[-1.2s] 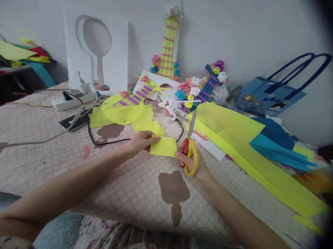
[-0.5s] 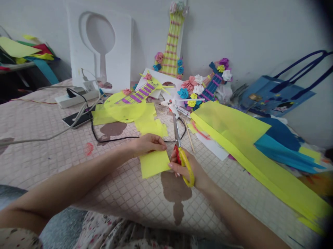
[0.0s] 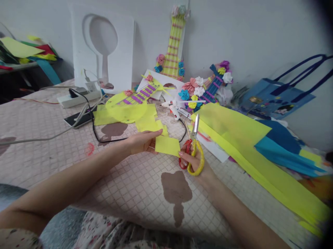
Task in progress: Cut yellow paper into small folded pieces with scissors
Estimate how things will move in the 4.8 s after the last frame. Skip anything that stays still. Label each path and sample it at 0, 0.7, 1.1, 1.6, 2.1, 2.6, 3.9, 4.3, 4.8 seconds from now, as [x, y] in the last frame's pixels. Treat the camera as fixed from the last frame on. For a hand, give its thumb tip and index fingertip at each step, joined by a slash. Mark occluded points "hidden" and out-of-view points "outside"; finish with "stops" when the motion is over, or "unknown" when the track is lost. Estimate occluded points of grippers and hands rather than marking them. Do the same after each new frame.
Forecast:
small folded yellow paper: [168, 146] [162, 133] [154, 122] [154, 121] [156, 123] [158, 125] [160, 128] [159, 127] [161, 131]
scissors with red and yellow handles: [193, 144] [193, 145] [178, 159] [178, 159] [178, 158] [180, 156] stops
left hand: [164, 130]/[166, 140] [163, 133]/[162, 133] [155, 123]/[152, 122] [155, 122]/[152, 122] [156, 124]/[153, 123] [159, 127]/[158, 127] [160, 130]/[162, 130] [160, 128]/[160, 129] [162, 134]/[162, 134]
right hand: [180, 152]/[185, 149] [193, 148]/[183, 151] [190, 155]/[168, 172] [190, 154]/[168, 174] [192, 153]/[169, 172] [192, 153]/[171, 169] [193, 153]/[174, 169] [191, 155]/[174, 169] [193, 153]/[174, 168]

